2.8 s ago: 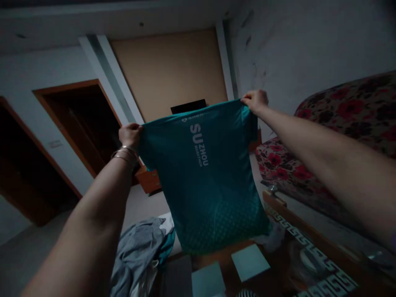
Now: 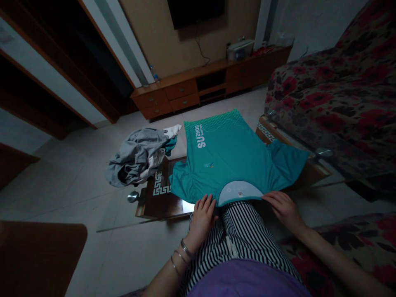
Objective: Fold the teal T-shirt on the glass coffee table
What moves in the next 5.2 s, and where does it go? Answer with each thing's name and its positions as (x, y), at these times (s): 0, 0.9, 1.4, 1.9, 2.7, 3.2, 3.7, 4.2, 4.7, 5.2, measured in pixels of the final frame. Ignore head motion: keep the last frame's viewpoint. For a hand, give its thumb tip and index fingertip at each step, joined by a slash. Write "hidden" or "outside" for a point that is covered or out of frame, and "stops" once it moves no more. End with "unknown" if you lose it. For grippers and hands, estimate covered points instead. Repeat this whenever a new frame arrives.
teal T-shirt: (229, 158) (223, 166) (222, 167) (220, 167) (223, 162) (221, 163) (229, 161) (233, 161) (230, 160) (229, 163)
right hand: (269, 202)/(260, 198) (269, 199)/(262, 198) (297, 155)/(303, 156) (304, 155)/(313, 156) (287, 143)/(291, 143) (289, 145)/(294, 144) (304, 156)/(312, 154) (223, 163)/(221, 161) (203, 172)/(201, 170) (203, 170)/(201, 169)

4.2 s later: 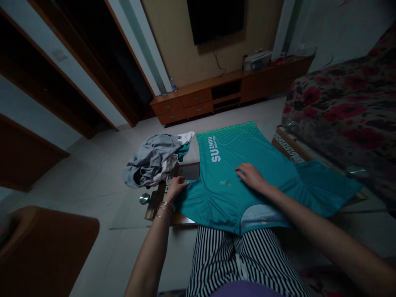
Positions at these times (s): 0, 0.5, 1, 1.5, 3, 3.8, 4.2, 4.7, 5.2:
teal T-shirt: (247, 172) (245, 171) (242, 173) (241, 175) (244, 173) (245, 173) (245, 173) (238, 174) (239, 173)
left hand: (188, 183)/(186, 182) (190, 184)/(188, 182) (183, 188)/(180, 193) (181, 201)/(177, 200) (170, 206)/(166, 208) (173, 206)/(169, 203) (172, 207)/(170, 203) (172, 204)/(167, 202) (169, 204)/(167, 200)
right hand: (237, 173)/(234, 171) (215, 180)/(213, 178) stops

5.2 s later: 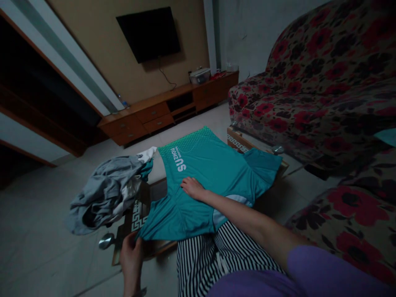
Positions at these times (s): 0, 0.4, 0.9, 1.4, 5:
teal T-shirt: (205, 177) (211, 175) (211, 174) (217, 172) (191, 184)
left hand: (140, 236)/(137, 233) (144, 228)/(139, 225) (153, 210)/(156, 206) (181, 161)/(180, 158) (178, 138)/(178, 140)
right hand: (183, 190)/(182, 188) (147, 241)/(146, 221) (150, 211)/(146, 212) (199, 158)/(199, 160) (215, 140)/(215, 139)

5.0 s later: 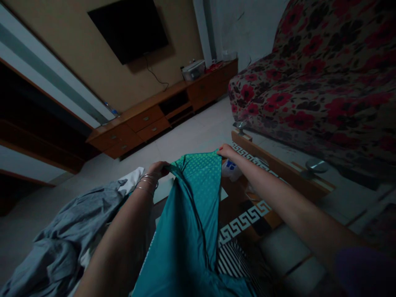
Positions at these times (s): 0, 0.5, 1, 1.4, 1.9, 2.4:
teal T-shirt: (189, 227) (188, 227) (187, 225) (190, 225) (193, 225) (199, 221)
left hand: (166, 158)/(167, 160) (153, 157)/(152, 153) (185, 156)/(184, 157) (194, 167)/(192, 166) (200, 147)/(202, 148) (217, 151)/(217, 151)
right hand: (217, 155)/(217, 153) (217, 152)/(219, 151) (219, 152)/(218, 152) (218, 153)/(217, 151) (218, 147)/(218, 151) (217, 144)/(217, 149)

